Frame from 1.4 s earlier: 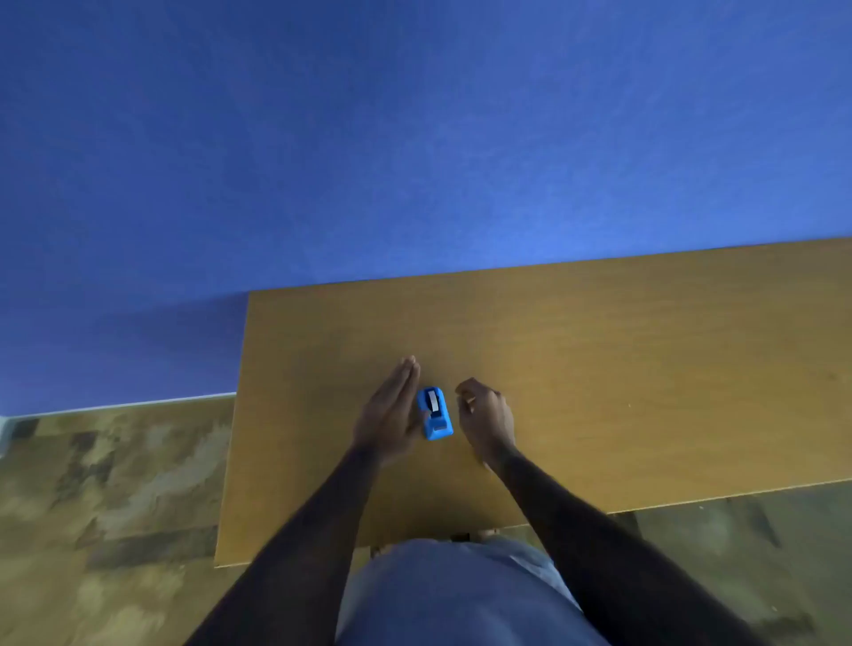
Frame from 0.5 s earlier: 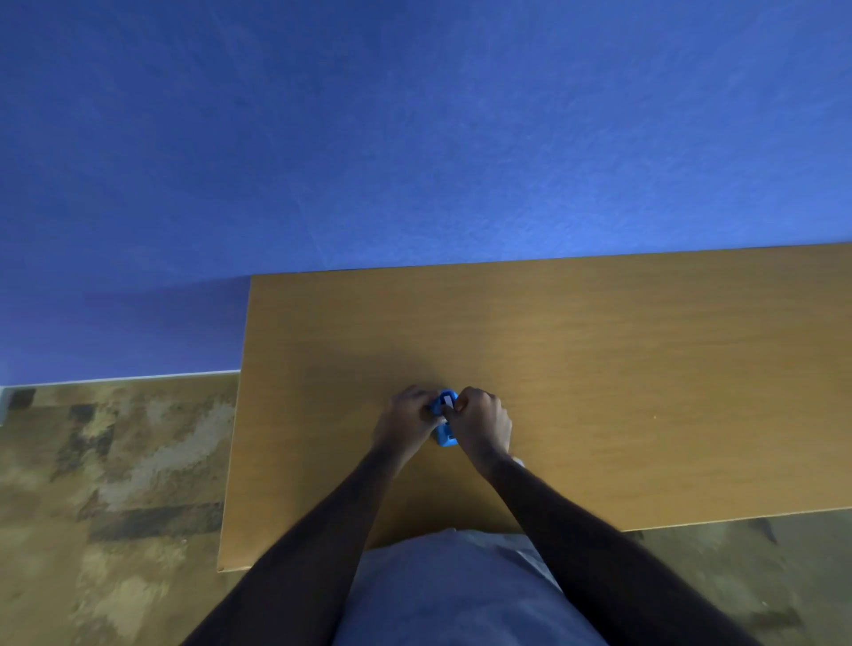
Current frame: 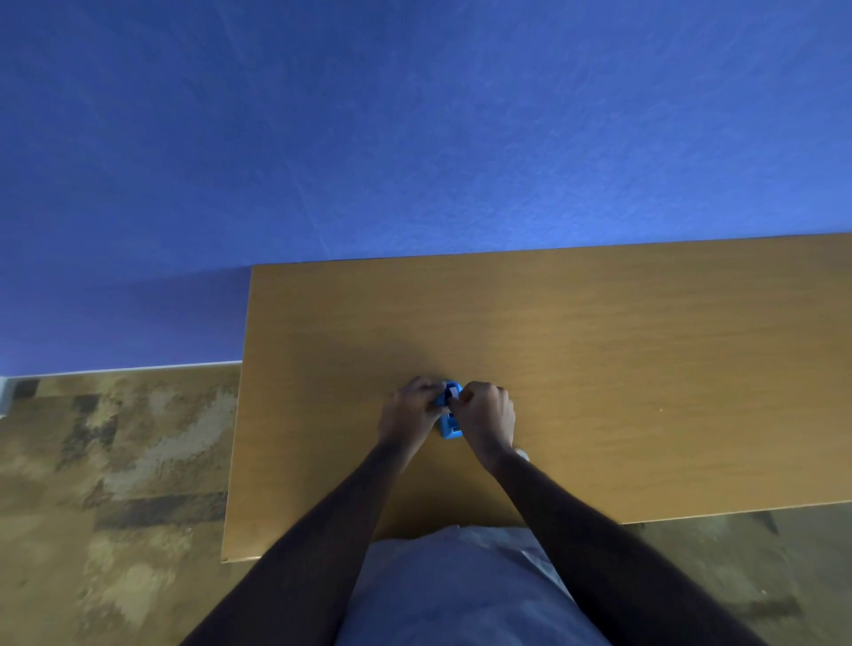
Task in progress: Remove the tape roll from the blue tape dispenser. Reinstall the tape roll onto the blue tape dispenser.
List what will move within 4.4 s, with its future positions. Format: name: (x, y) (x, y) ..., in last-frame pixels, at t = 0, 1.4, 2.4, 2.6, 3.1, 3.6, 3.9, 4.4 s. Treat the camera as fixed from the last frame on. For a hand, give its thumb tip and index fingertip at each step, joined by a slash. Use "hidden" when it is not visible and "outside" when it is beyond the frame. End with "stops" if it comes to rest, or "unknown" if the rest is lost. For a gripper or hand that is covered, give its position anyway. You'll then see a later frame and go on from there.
thin white tape roll: (453, 394) (532, 429) (533, 434) stops
thicker white tape roll: (522, 456) (522, 456) (522, 456) (522, 456) (522, 456) (511, 468) (506, 448) (543, 439)
black tape spindle: (447, 396) (510, 425) (490, 413) (496, 413) (490, 423) (466, 423) (468, 426) (511, 444)
left hand: (446, 407)/(446, 393) (509, 444)/(506, 417) (487, 428)/(484, 410) (492, 426)/(488, 408) (489, 439)/(481, 421) (464, 439)/(462, 421) (464, 441)/(466, 423) (501, 461)/(501, 439)
right hand: (452, 397)/(461, 409) (525, 446)/(527, 440) (539, 435)/(541, 445) (536, 436)/(535, 443) (538, 428)/(545, 434) (516, 477)/(511, 466) (505, 459)/(501, 435) (536, 483)/(540, 413)

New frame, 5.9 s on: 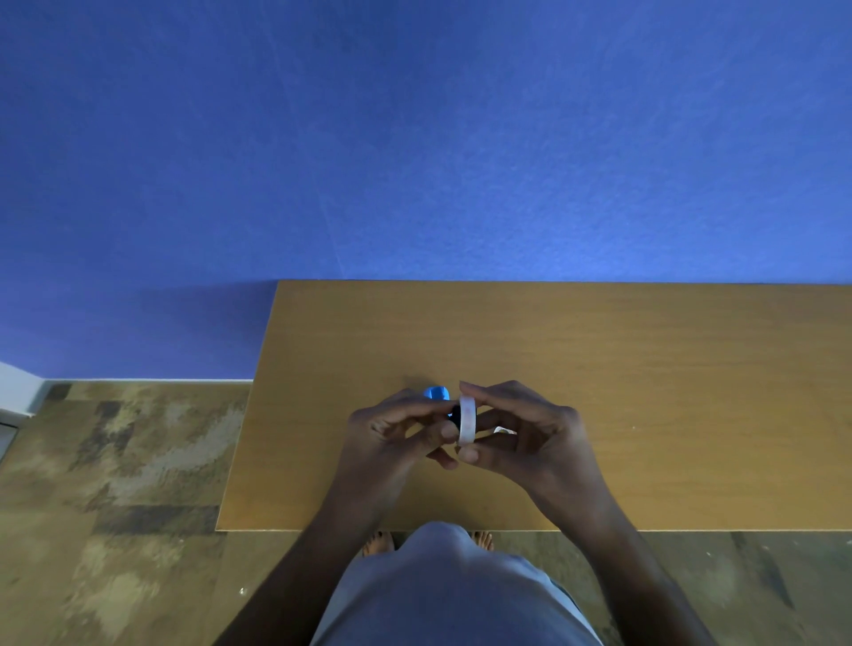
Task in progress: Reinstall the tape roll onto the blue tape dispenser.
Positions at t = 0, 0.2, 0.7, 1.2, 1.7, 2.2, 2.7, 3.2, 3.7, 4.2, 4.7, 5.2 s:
thicker white tape roll: (467, 421) (463, 418) (467, 383) (462, 360) (446, 384) (439, 392) stops
black tape spindle: (454, 417) (451, 415) (456, 385) (454, 361) (440, 382) (434, 392) stops
left hand: (447, 429)/(452, 407) (444, 426)/(448, 406) (447, 414)/(439, 369) (436, 382)/(429, 338) (415, 378)/(415, 373) (414, 385)/(418, 384) (416, 392)/(416, 387) (422, 394)/(422, 387) (419, 406)/(426, 383) (434, 407)/(434, 394) (445, 394)/(434, 393) (444, 395)/(433, 394)
right hand: (462, 455)/(465, 390) (457, 454)/(461, 389) (461, 411)/(461, 369) (457, 382)/(461, 347) (450, 403)/(442, 376) (444, 409)/(438, 382) (443, 409)/(435, 384) (444, 412)/(438, 389) (442, 421)/(453, 405) (450, 420)/(444, 419) (448, 407)/(448, 416) (436, 396)/(445, 413)

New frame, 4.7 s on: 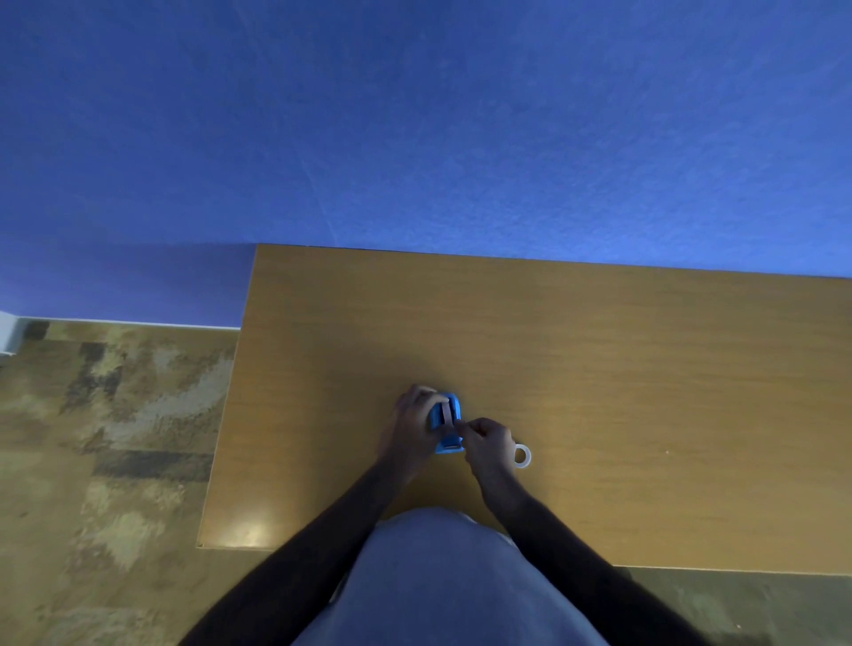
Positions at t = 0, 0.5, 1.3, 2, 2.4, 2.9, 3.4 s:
left hand: (457, 418)/(443, 408) (456, 418)/(442, 409) (438, 437)/(436, 396) (449, 433)/(445, 397) (453, 431)/(449, 398) (446, 435)/(448, 398) (448, 439)/(449, 398)
right hand: (459, 426)/(459, 439) (446, 414)/(455, 435) (451, 424)/(449, 416) (456, 428)/(453, 411) (456, 421)/(452, 410) (452, 428)/(450, 406) (450, 432)/(450, 402)

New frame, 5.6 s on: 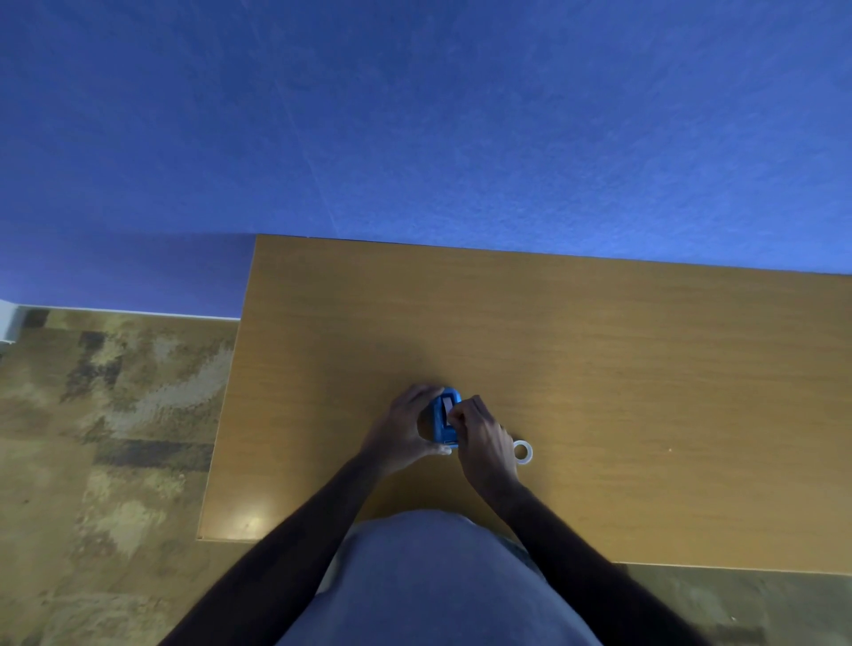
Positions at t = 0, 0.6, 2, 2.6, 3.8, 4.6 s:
left hand: (452, 451)/(443, 391) (451, 453)/(440, 390) (443, 448)/(437, 391) (460, 441)/(442, 391) (450, 446)/(426, 406) (413, 469)/(412, 409)
right hand: (457, 415)/(458, 424) (459, 433)/(458, 439) (463, 452)/(458, 455) (466, 456)/(456, 449) (478, 498)/(461, 462) (485, 474)/(480, 438)

